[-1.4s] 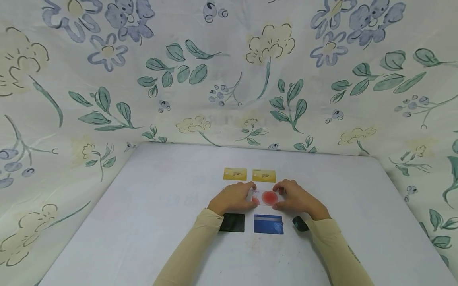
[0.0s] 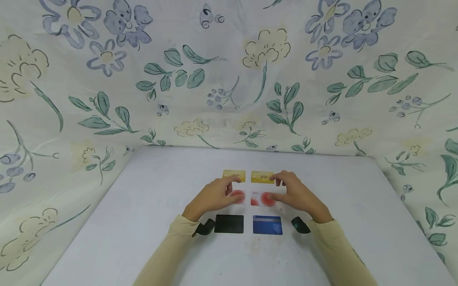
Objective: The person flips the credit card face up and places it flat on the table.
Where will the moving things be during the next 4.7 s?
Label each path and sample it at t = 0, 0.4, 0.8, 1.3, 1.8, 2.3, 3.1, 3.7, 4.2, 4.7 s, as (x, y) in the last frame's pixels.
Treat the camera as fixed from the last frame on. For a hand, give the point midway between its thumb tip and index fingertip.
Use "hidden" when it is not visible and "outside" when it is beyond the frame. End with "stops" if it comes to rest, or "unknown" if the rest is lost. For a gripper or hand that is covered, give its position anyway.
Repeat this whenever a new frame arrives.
left hand: (230, 189) (220, 196) (213, 203) (212, 213) (209, 219) stops
right hand: (258, 187) (252, 190) (242, 199) (235, 207) (230, 217) (229, 222) stops

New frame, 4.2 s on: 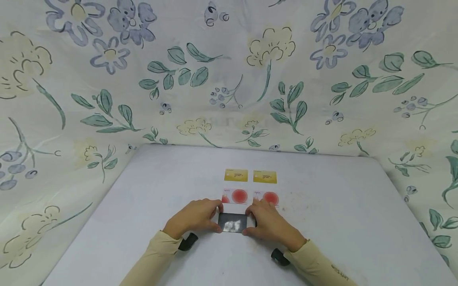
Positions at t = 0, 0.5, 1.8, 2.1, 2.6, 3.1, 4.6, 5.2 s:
left hand: (210, 220) (210, 221) (219, 217) (221, 218) (224, 218) (227, 219) (226, 215) (226, 214)

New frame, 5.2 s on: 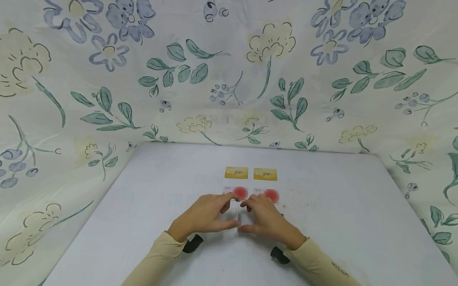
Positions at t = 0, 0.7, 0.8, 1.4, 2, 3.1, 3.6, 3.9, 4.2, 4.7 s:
left hand: (226, 212) (228, 213) (229, 213) (227, 211) (223, 207) (215, 208) (213, 210) (212, 212) (211, 214) (212, 216)

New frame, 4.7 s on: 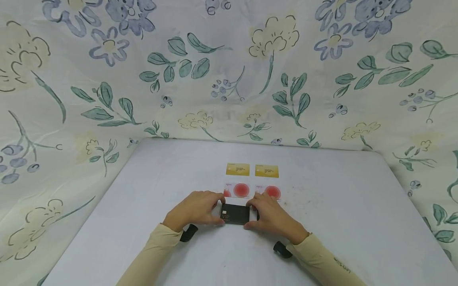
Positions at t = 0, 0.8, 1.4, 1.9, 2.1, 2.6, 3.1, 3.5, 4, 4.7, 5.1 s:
blue credit card: (258, 215) (258, 215) (258, 215) (258, 215) (258, 215) (258, 215) (258, 215) (258, 215) (258, 215) (278, 218) (274, 218)
left hand: (213, 212) (213, 214) (214, 213) (214, 212) (214, 212) (216, 207) (231, 201) (246, 207) (248, 215) stops
right hand: (233, 216) (234, 216) (234, 216) (235, 215) (235, 214) (248, 201) (266, 203) (268, 210) (269, 217) stops

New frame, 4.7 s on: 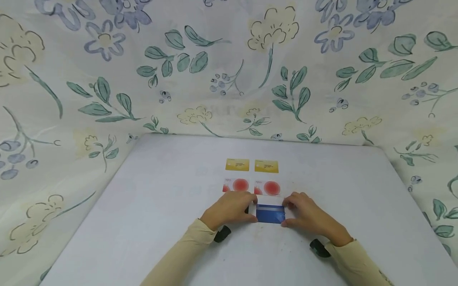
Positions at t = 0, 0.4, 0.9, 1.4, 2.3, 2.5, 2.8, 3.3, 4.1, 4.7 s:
left hand: (244, 212) (246, 213) (246, 213) (245, 213) (249, 211) (251, 210) (253, 208) (257, 209) (262, 211) (262, 211)

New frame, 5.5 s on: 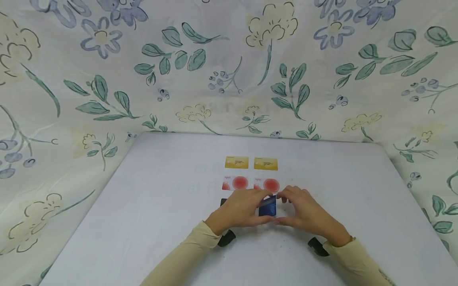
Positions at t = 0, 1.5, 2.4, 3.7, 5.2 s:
left hand: (261, 207) (262, 206) (256, 201) (250, 199) (246, 206)

